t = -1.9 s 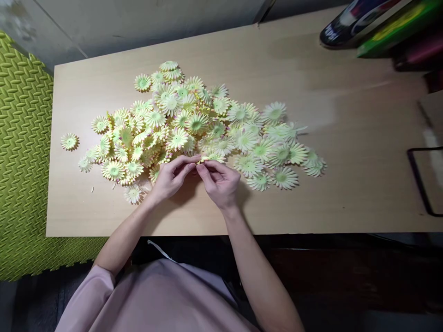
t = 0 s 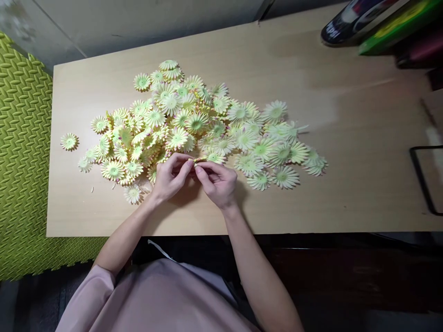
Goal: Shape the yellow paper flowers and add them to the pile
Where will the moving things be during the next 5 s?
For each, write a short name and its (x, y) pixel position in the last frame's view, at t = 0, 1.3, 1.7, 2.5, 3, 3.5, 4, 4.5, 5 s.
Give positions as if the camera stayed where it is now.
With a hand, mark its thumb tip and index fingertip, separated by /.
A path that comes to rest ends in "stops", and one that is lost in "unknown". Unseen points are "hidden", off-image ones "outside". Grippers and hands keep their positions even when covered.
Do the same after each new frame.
stack of yellow paper flowers: (198, 160) (198, 160) (198, 160) (198, 160) (197, 161) (198, 163) (180, 146) (197, 160) (202, 163)
pale yellow paper flower: hidden hidden hidden hidden hidden (214, 168) (264, 144) (286, 154) (286, 154)
left hand: (196, 164)/(193, 163) (196, 164)/(193, 163) (197, 167)/(194, 164) (199, 167)/(195, 165) (194, 162)/(190, 164) (189, 161)/(183, 163) (170, 148)/(167, 153) (191, 164)/(190, 162) (194, 168)/(198, 163)
right hand: (197, 169)/(192, 169) (197, 169)/(193, 168) (198, 168)/(193, 169) (199, 167)/(194, 169) (199, 168)/(196, 170) (218, 173)/(218, 179) (272, 155)/(270, 157) (218, 166)/(215, 166) (195, 171)/(195, 169)

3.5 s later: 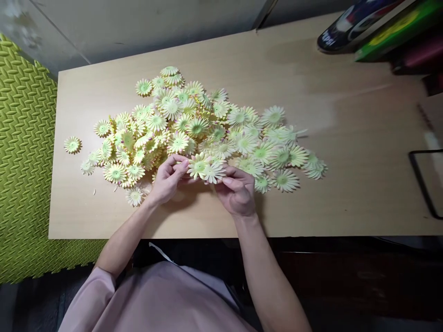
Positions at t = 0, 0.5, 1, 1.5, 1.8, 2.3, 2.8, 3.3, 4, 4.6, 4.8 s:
stack of yellow paper flowers: (199, 166) (182, 149) (198, 163) (202, 166) (203, 166) (203, 165) (201, 166) (194, 167) (180, 163) (185, 158) (187, 159)
pale yellow paper flower: (215, 171) (263, 148) (283, 157) stops
left hand: (190, 164)/(184, 166) (171, 151)/(168, 156) (192, 167)/(191, 165) (195, 171)/(199, 166) (196, 172)/(203, 166) (195, 172)/(201, 165) (197, 171)/(199, 165) (186, 164)/(185, 167) (170, 163)/(171, 166) (180, 163)/(178, 157) (184, 165)/(183, 155)
right hand: (219, 176)/(219, 182) (272, 159)/(269, 160) (219, 169)/(216, 169) (196, 174)/(196, 172) (199, 172)/(197, 174) (200, 172)/(197, 173) (201, 171)/(197, 172) (205, 172)/(200, 174) unknown

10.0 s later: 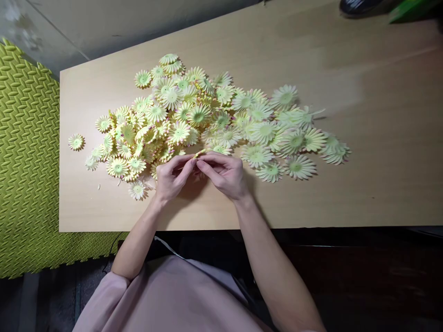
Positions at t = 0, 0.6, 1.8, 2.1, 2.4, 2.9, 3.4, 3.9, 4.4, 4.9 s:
stack of yellow paper flowers: (199, 155) (199, 155) (192, 158) (194, 158) (193, 156) (192, 158) (188, 158) (186, 154) (189, 155) (195, 154)
pale yellow paper flower: hidden hidden hidden hidden hidden hidden (199, 163) (257, 177) (260, 128) hidden
left hand: (196, 163)/(197, 158) (196, 163)/(197, 158) (182, 155)/(182, 158) (186, 161)/(187, 158) (194, 161)/(188, 161) (198, 166)/(191, 162) (179, 154)/(178, 158) (175, 154)/(173, 157) (182, 155)/(179, 158) (188, 161)/(189, 161)
right hand: (197, 165)/(195, 165) (198, 164)/(194, 165) (206, 165)/(202, 167) (198, 165)/(197, 167) (197, 166)/(195, 169) (197, 166)/(193, 168) (205, 166)/(202, 168) (258, 168)/(250, 170) (267, 124)/(265, 129) (190, 161)/(191, 164)

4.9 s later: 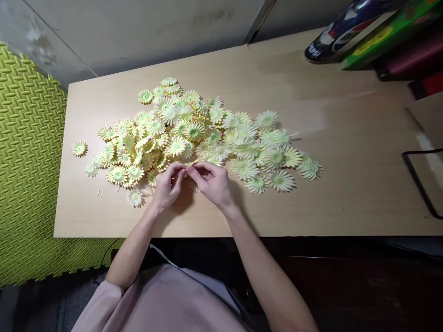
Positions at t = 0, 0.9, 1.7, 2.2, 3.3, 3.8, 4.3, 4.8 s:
pale yellow paper flower: hidden (245, 163) (246, 149) hidden hidden hidden hidden hidden
pale yellow paper flower: hidden hidden hidden hidden (281, 136) (261, 153) stops
left hand: (185, 171)/(186, 170) (178, 165)/(171, 161) (185, 168)/(181, 162) (189, 171)/(185, 166) (180, 167)/(179, 165) (180, 164)/(181, 163) (190, 172)/(192, 169) (193, 173)/(192, 170)
right hand: (187, 171)/(187, 173) (250, 165)/(245, 170) (241, 164)/(247, 156) (190, 172)/(189, 172) (299, 138)/(291, 142) (278, 145)/(273, 138) (192, 176)/(193, 173) (195, 175)/(194, 173)

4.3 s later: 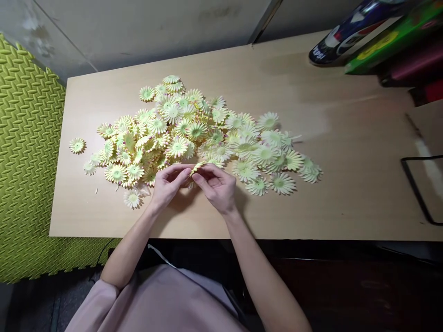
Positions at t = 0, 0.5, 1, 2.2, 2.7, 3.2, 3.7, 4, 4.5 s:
stack of yellow paper flowers: (197, 168) (197, 168) (197, 169) (189, 167) (187, 166) (197, 168) stops
left hand: (191, 172)/(193, 169) (194, 173)/(193, 170) (193, 172)/(193, 169) (181, 166)/(176, 171) (178, 163)/(179, 164) (192, 172)/(193, 170) (194, 172)/(194, 171) (193, 172)/(194, 171) (189, 170)/(192, 170)
right hand: (193, 176)/(194, 173) (196, 176)/(195, 173) (197, 175)/(195, 174) (290, 148)/(282, 149) (284, 151)/(282, 147) (191, 175)/(192, 176) stops

